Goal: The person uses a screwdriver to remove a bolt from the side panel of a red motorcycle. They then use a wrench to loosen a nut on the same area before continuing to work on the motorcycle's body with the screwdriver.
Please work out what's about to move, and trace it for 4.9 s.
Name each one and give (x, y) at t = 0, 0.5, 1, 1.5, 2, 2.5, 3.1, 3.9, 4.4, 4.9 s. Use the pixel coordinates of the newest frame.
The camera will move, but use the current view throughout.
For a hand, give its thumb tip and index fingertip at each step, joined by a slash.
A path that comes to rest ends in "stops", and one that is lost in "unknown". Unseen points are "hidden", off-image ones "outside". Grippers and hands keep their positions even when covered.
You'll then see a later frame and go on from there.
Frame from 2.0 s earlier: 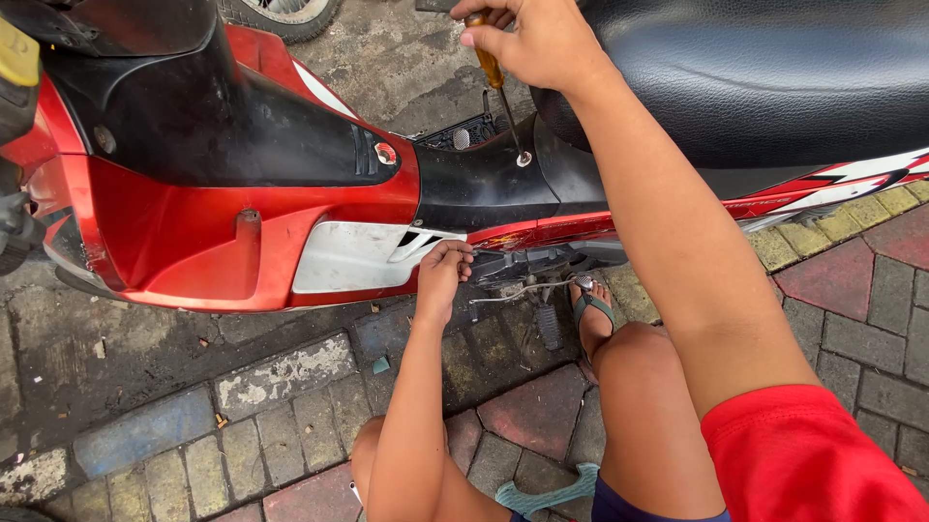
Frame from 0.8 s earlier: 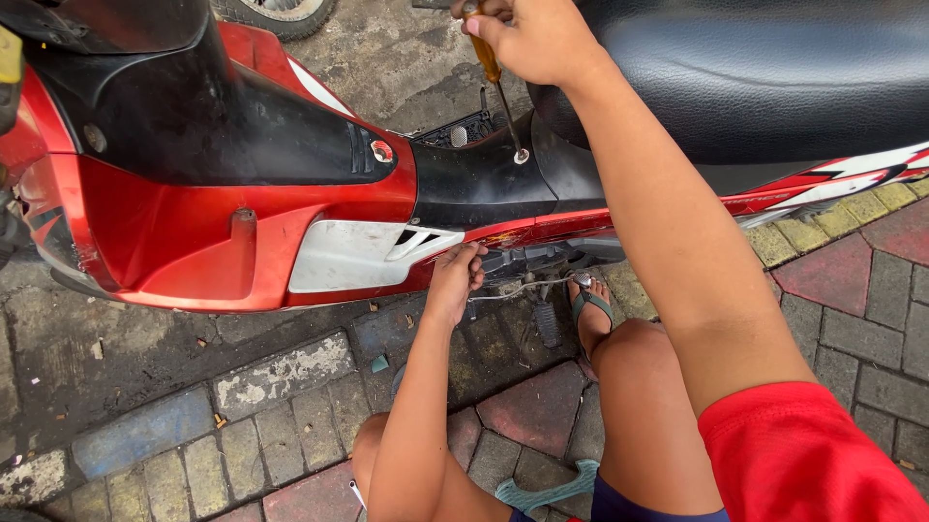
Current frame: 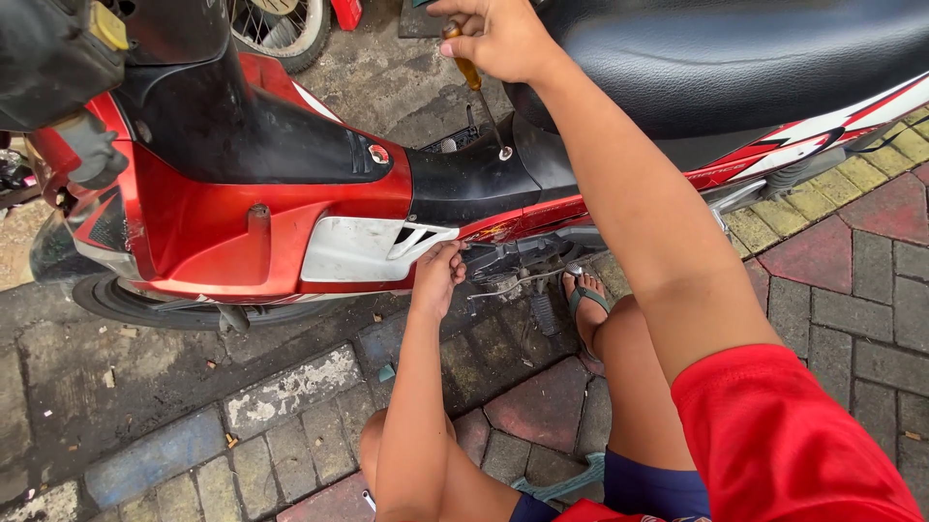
yellow-handled screwdriver: (476, 87) (480, 85) (477, 83) (477, 85) (475, 87) (521, 131) hidden hidden hidden hidden
left hand: (458, 243)/(465, 246) (436, 254)/(444, 256) (437, 256)/(445, 257) (442, 254)/(449, 256) (443, 253)/(450, 254) (442, 244)/(447, 245) (479, 222)/(482, 220) (482, 171)/(477, 179) (475, 176)/(468, 173) (472, 178)/(462, 182)
right hand: (446, 48)/(432, 10) (439, 43)/(443, 19) (435, 40)/(441, 23) (435, 38)/(436, 26) (434, 40)/(426, 22) (546, 93)/(516, 68) (510, 291)/(495, 288) (561, 260)/(540, 250) stops

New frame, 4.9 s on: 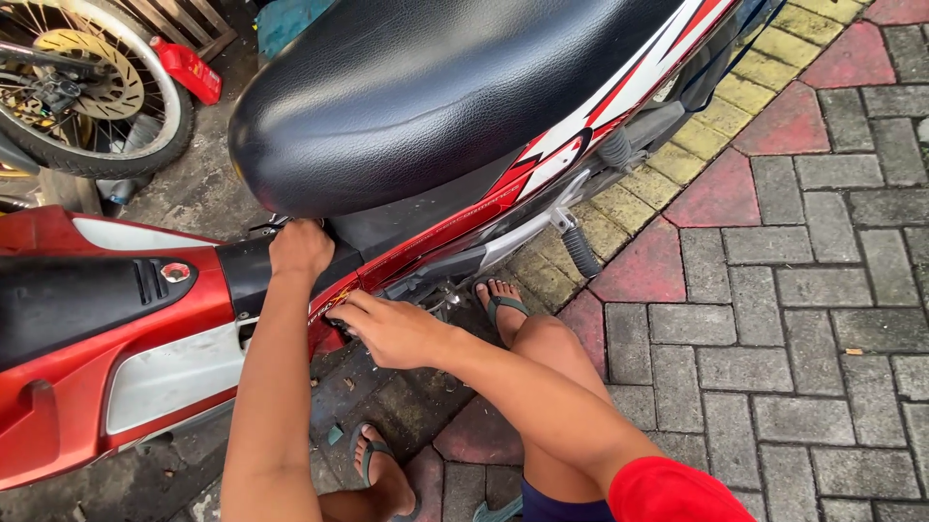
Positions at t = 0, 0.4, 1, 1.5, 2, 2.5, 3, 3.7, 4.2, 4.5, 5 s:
yellow-handled screwdriver: hidden hidden (352, 307) (353, 301) (352, 300) (352, 299) (364, 287) (364, 283) stops
left hand: (315, 236)/(311, 240) (320, 222)/(319, 232) (320, 229)/(316, 224) (319, 225)/(314, 219) stops
right hand: (354, 328)/(332, 316) (351, 323)/(332, 310) (364, 312)/(343, 301) (362, 306)/(343, 292) (347, 315)/(329, 301) (355, 304)/(336, 290) (366, 293)/(347, 280) (366, 289)/(348, 274) stops

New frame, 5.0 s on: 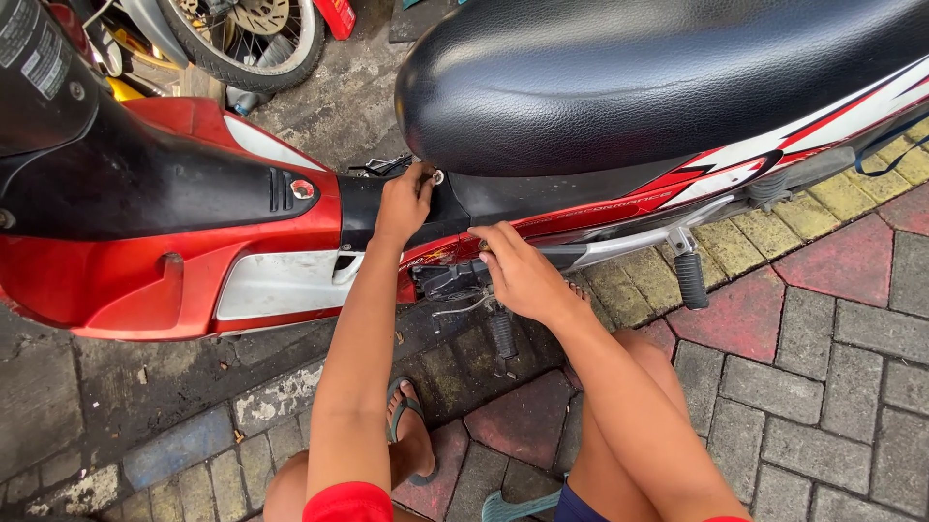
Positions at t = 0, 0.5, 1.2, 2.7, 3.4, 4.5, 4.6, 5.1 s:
yellow-handled screwdriver: (483, 246) (489, 243) (497, 243) (495, 240) (407, 343) (424, 337) (429, 338) (441, 323)
small bolt with silver washer: (437, 177) (437, 176) (434, 177) (408, 189) (371, 344) (397, 346) (401, 346) (409, 332)
left hand: (431, 180)/(433, 171) (434, 178)/(429, 175) (431, 175)/(429, 169) (406, 199)/(409, 196) (364, 354)/(372, 344) (389, 354)/(391, 346) (393, 353)/(396, 346) (402, 340)/(405, 330)
right hand: (484, 254)/(471, 234) (490, 250)/(477, 230) (496, 248)/(484, 227) (495, 244)/(481, 224) (385, 347)/(370, 334) (409, 349)/(405, 343) (415, 349)/(409, 342) (420, 333)/(416, 327)

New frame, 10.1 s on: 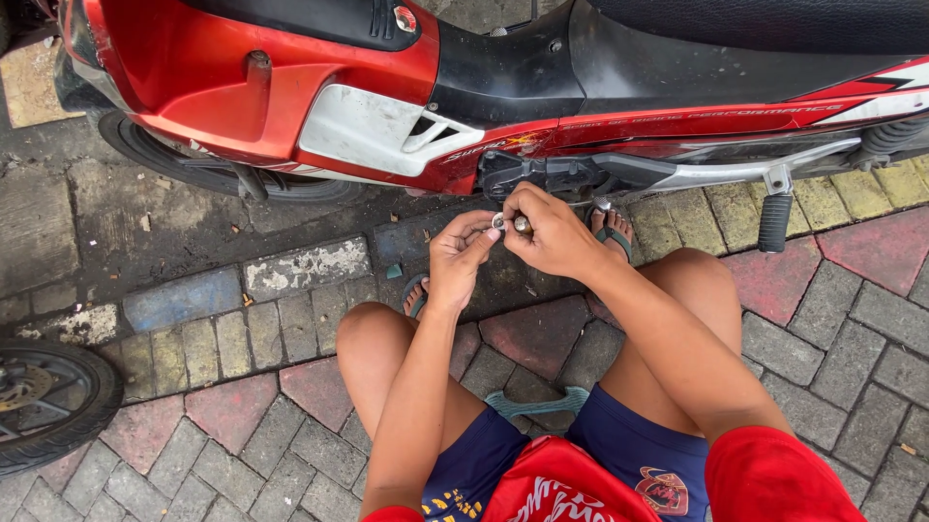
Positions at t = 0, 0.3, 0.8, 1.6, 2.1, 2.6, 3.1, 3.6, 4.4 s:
yellow-handled screwdriver: (523, 225) (532, 223) (545, 218) (530, 229) (521, 231) (531, 224) (535, 226) (527, 230) (539, 217)

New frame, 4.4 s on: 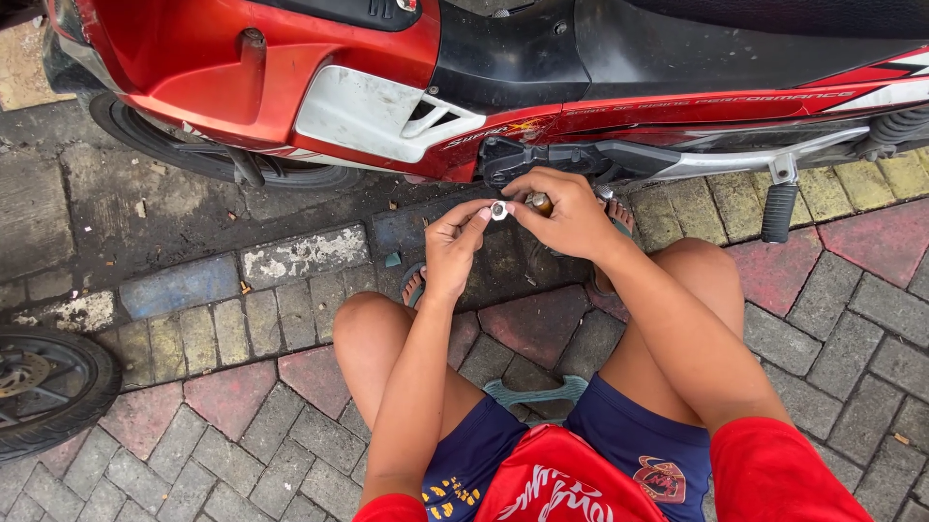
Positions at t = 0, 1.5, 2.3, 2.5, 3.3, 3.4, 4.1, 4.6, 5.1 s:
yellow-handled screwdriver: (540, 206) (527, 217) (577, 218) (579, 196) (548, 202) (548, 209) (625, 297) (654, 217) (524, 249)
small bolt with silver washer: (499, 210) (492, 226) (464, 233) (462, 244) (472, 239) (470, 246) (520, 318) (552, 255) (435, 215)
left hand: (484, 212)/(493, 200) (467, 217)/(481, 205) (463, 220)/(470, 209) (458, 218)/(469, 215) (472, 237)/(485, 248) (469, 242)/(483, 254) (516, 318)/(522, 338) (547, 256)/(548, 275) (431, 208)/(439, 231)
right hand: (514, 201)/(506, 192) (500, 223)/(495, 215) (547, 161)/(547, 144) (593, 124)/(591, 119) (579, 156)/(581, 159) (573, 182)/(578, 176) (679, 263)/(641, 266) (705, 176)/(684, 170) (548, 274)/(543, 249)

